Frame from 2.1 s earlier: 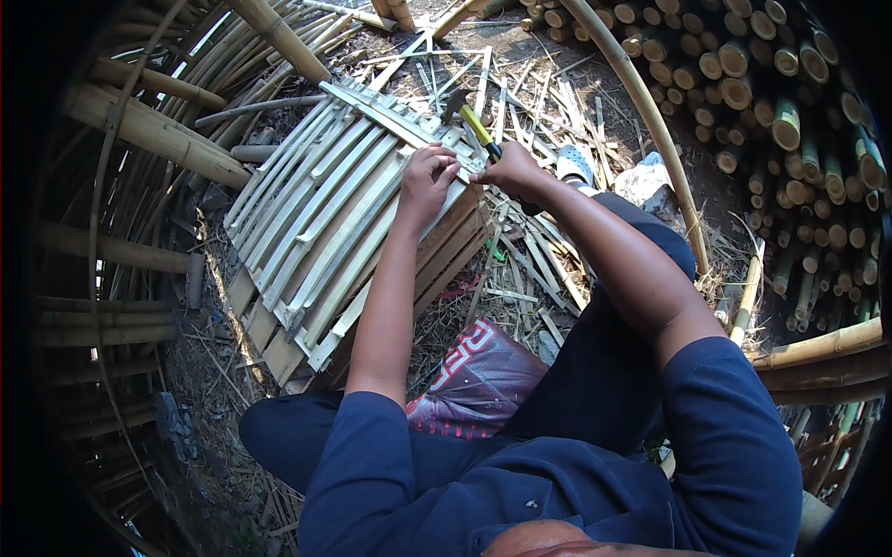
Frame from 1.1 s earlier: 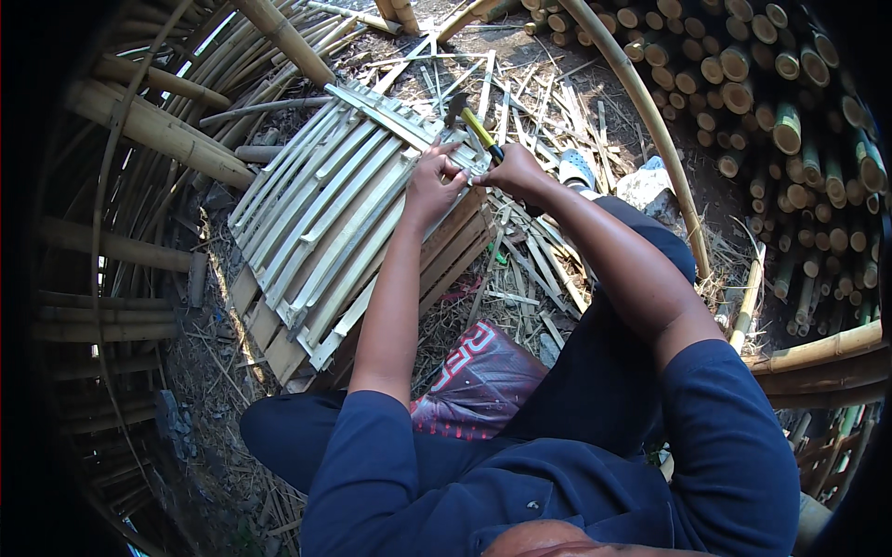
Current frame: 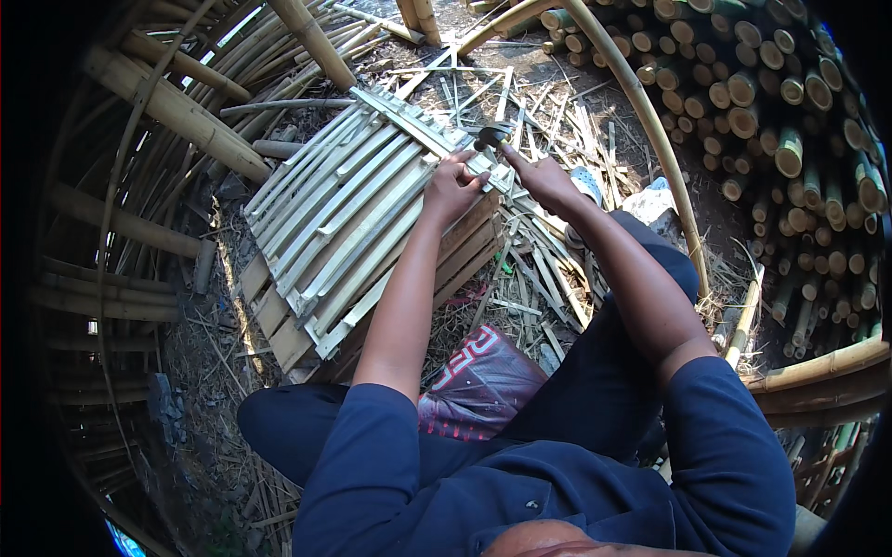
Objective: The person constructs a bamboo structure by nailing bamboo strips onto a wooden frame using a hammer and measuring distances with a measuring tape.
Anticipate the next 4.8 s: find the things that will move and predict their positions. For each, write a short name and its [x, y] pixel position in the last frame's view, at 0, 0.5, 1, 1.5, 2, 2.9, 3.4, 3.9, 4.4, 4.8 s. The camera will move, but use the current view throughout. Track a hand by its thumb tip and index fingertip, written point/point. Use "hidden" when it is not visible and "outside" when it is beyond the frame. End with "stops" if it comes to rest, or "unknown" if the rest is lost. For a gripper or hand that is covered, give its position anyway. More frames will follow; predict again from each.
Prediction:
hammer with yellow and black handle: [507, 150] [497, 164] stops
right hand: [499, 152]/[528, 195] [494, 166]/[530, 206] stops

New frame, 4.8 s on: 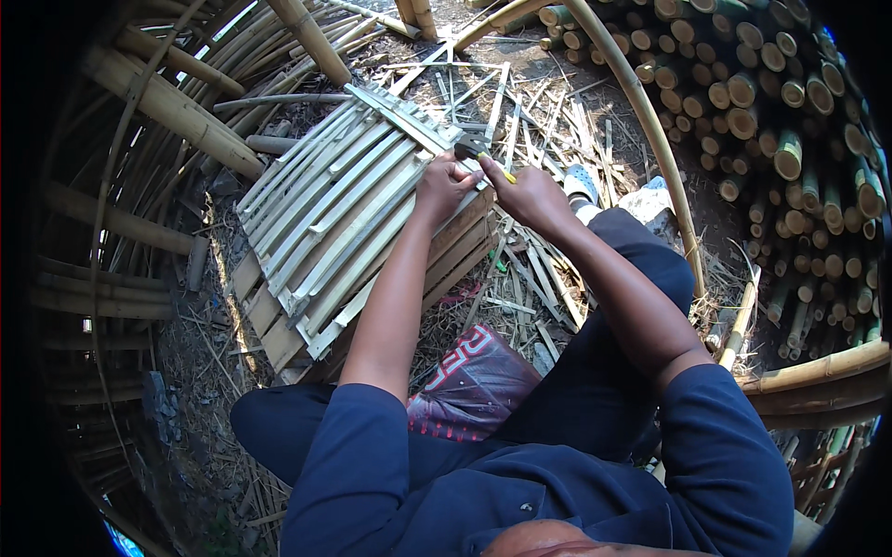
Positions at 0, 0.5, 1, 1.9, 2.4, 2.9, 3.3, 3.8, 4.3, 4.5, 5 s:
left hand: [478, 176]/[461, 186] [478, 176]/[461, 186] [478, 177]/[462, 180] [458, 164]/[457, 159] [462, 168]/[458, 158] [471, 178]/[472, 171] [465, 173]/[466, 168] [466, 175]/[466, 170] [467, 178]/[464, 176] stops
right hand: [480, 166]/[519, 208] [480, 162]/[521, 205] [483, 155]/[522, 202] [487, 148]/[524, 197] [476, 185]/[517, 201] [476, 192]/[513, 199] [476, 192]/[513, 199] [477, 193]/[513, 197] [475, 193]/[512, 196] [475, 193]/[512, 197] [480, 157]/[513, 200]

